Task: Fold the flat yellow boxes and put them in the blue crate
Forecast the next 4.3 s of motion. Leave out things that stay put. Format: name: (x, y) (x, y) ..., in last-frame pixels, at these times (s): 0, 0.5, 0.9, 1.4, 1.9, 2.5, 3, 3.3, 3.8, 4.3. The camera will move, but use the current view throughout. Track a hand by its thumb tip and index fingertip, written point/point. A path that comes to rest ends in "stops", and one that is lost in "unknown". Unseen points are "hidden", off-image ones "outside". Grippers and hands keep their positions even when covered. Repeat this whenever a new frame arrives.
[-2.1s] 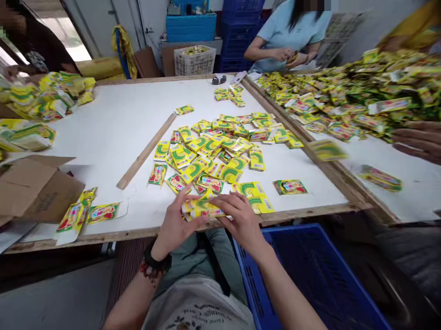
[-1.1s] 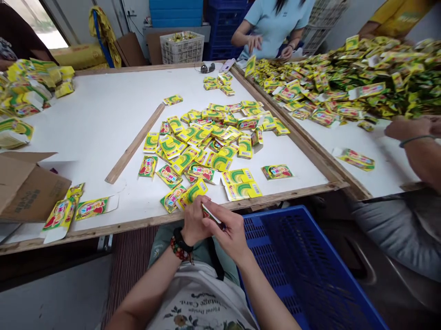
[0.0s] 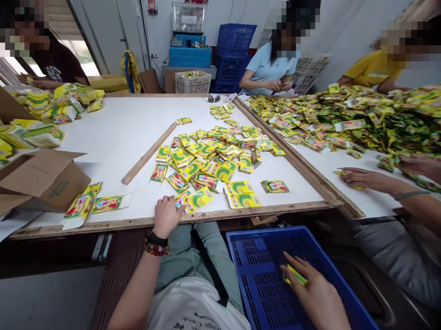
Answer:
yellow printed box: (296, 274) (286, 270) (278, 267) stops
yellow printed box: (181, 201) (166, 198) (190, 206) (222, 213) (213, 204) (213, 207) (214, 206) (313, 275) (284, 279) (284, 279)
yellow printed box: (198, 199) (200, 196) (208, 184) (208, 184) (208, 184) (208, 184) (208, 184) (204, 190) (210, 191) (217, 193)
left hand: (183, 204)/(177, 199) (164, 199)/(159, 200) (186, 209)/(179, 205) (212, 219)/(209, 207) (218, 212)/(205, 195) (218, 212)/(208, 196) (217, 214)/(212, 196) (192, 197)/(186, 190) (210, 204)/(202, 182) (216, 209)/(203, 195)
right hand: (283, 264)/(282, 254) (198, 217)/(195, 206) (232, 270)/(225, 255) (229, 218)/(221, 204) (206, 201)/(204, 191) (211, 203)/(208, 194) (218, 213)/(210, 200) (260, 232)/(261, 219) (205, 209)/(201, 198) (214, 194)/(206, 189)

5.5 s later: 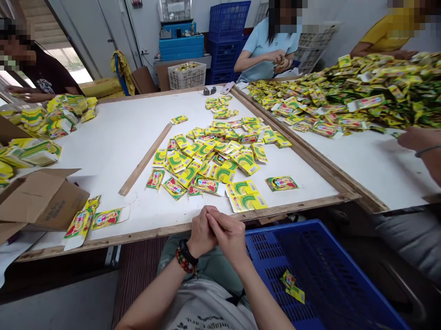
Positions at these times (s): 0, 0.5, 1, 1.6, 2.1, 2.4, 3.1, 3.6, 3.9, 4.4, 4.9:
yellow printed box: (209, 218) (259, 240) (274, 252) (254, 210) (247, 207) (272, 225) (293, 275) stops
yellow printed box: (156, 179) (156, 179) (152, 176) (187, 203) (183, 210) (183, 211) (206, 213) (213, 218) (214, 219) (215, 220) (231, 212)
left hand: (219, 223)/(217, 212) (193, 200)/(182, 183) (157, 179)/(146, 178) (185, 210)/(181, 197) (183, 214)/(180, 203) (185, 217)/(182, 204) (219, 216)/(196, 197) (226, 226)/(212, 206) (224, 225)/(213, 206) (225, 231)/(222, 213) (236, 226)/(232, 206)
right hand: (210, 218)/(203, 210) (264, 235)/(257, 225) (278, 243)/(277, 237) (252, 208)/(252, 206) (243, 201)/(237, 193) (276, 219)/(277, 208) (218, 232)/(215, 219) (214, 218)/(209, 208) (214, 212)/(210, 203) (218, 222)/(211, 211) (227, 217)/(224, 210)

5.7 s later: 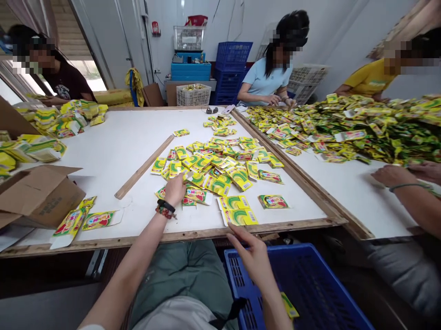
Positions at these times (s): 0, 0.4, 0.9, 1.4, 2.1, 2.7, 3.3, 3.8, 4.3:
yellow printed box: (247, 270) (267, 304) stops
yellow printed box: (183, 178) (205, 222) (206, 228) (205, 220) (231, 244) (258, 268) stops
yellow printed box: (196, 193) (196, 193) (196, 193) (196, 193) (200, 198) (208, 226) (205, 226) (236, 249) (270, 276)
yellow printed box: (189, 201) (189, 201) (189, 201) (189, 201) (189, 201) (189, 201) (189, 201) (195, 207) (212, 228)
left hand: (183, 185)/(185, 177) (212, 231)/(198, 206) (215, 235)/(207, 215) (213, 236)/(208, 216) (207, 208)/(204, 191) (215, 236)/(208, 213) (214, 237)/(210, 213) (190, 214)/(203, 202) (210, 241)/(211, 216)
right hand: (230, 234)/(228, 223) (207, 214)/(202, 205) (204, 221)/(202, 213) (201, 226)/(197, 216) (216, 213)/(210, 210) (209, 223)/(207, 214) (207, 226)/(202, 214) (243, 246)/(244, 233) (213, 222)/(211, 210)

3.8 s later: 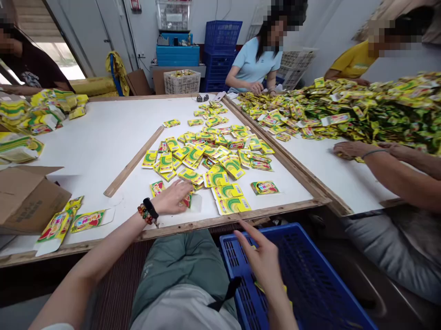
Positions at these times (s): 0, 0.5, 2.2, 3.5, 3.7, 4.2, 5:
yellow printed box: (230, 237) (263, 258) (263, 258) (263, 258) (263, 258) hidden hidden
yellow printed box: (189, 200) (207, 219) (273, 273) (273, 273) (273, 273) hidden hidden
yellow printed box: (158, 190) (158, 190) (201, 212) (196, 217) (204, 208) hidden hidden
yellow printed box: hidden (168, 172) (168, 172) (168, 172) (168, 172) (173, 168) (205, 217)
left hand: (184, 207)/(196, 193) (206, 231)/(206, 207) (207, 220)/(197, 200) (207, 224)/(201, 203) (215, 229)/(207, 201) (179, 173)/(174, 170) (208, 227)/(201, 208)
right hand: (238, 233)/(238, 221) (208, 213)/(205, 201) (208, 210)/(203, 203) (198, 213)/(191, 205) (208, 217)/(202, 207) (235, 229)/(233, 212) (204, 215)/(199, 205)

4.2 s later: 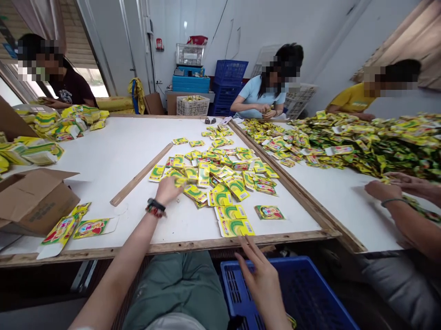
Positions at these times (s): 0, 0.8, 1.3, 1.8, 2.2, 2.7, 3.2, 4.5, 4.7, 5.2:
yellow printed box: (180, 182) (208, 234) (204, 237) (262, 289) hidden hidden hidden hidden hidden hidden
yellow printed box: hidden (172, 184) (172, 184) (172, 184) (179, 192) (185, 215) (209, 233) hidden hidden hidden
yellow printed box: (157, 172) (157, 172) (157, 172) (157, 172) (157, 181) (159, 202) (159, 202) (176, 219) (191, 221) (205, 235)
left hand: (185, 187)/(180, 184) (210, 246)/(204, 224) (212, 246)/(207, 226) (197, 229)/(201, 215) (172, 196)/(177, 187) (193, 224)/(180, 206) (210, 243)/(202, 222) (171, 223)/(183, 214) (197, 235)/(199, 215) (206, 244)/(197, 224)
right hand: (237, 252)/(236, 233) (207, 232)/(202, 221) (206, 235)/(202, 223) (259, 265)/(251, 260) (214, 244)/(209, 235) (187, 230)/(184, 213) (206, 230)/(202, 220) (199, 241)/(197, 223) (198, 220)/(190, 216) (203, 230)/(198, 219)

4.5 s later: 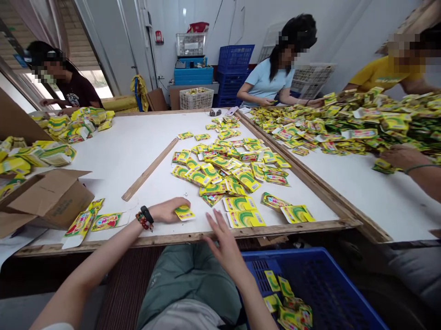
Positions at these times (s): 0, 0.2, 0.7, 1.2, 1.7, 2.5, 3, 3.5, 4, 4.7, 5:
yellow printed box: (185, 213) (199, 214) (213, 227) (212, 227) (251, 261) hidden hidden hidden hidden hidden hidden
yellow printed box: (213, 189) (213, 189) (213, 189) (213, 189) (213, 189) (218, 227) (223, 231) (220, 233) (218, 234) hidden hidden
yellow printed box: hidden hidden (196, 186) (196, 186) (196, 186) (196, 186) (196, 186) (196, 186) (196, 186) (206, 205) (208, 216)
left hand: (180, 217)/(192, 209) (206, 228)/(207, 209) (216, 237)/(206, 217) (220, 237)/(209, 215) (227, 225)/(229, 209) (227, 234)/(205, 202) (223, 242)/(217, 220) (225, 245)/(218, 218) (227, 247)/(223, 222) (210, 213)/(206, 201) (217, 221)/(202, 203)
right hand: (208, 234)/(205, 216) (206, 213)/(198, 209) (211, 222)/(207, 212) (210, 220)/(207, 212) (255, 244)/(249, 234) (226, 216)/(221, 228) (225, 224)/(220, 217) (222, 226)/(219, 217) (217, 232)/(212, 220) (211, 216)/(207, 199) (214, 233)/(210, 221)

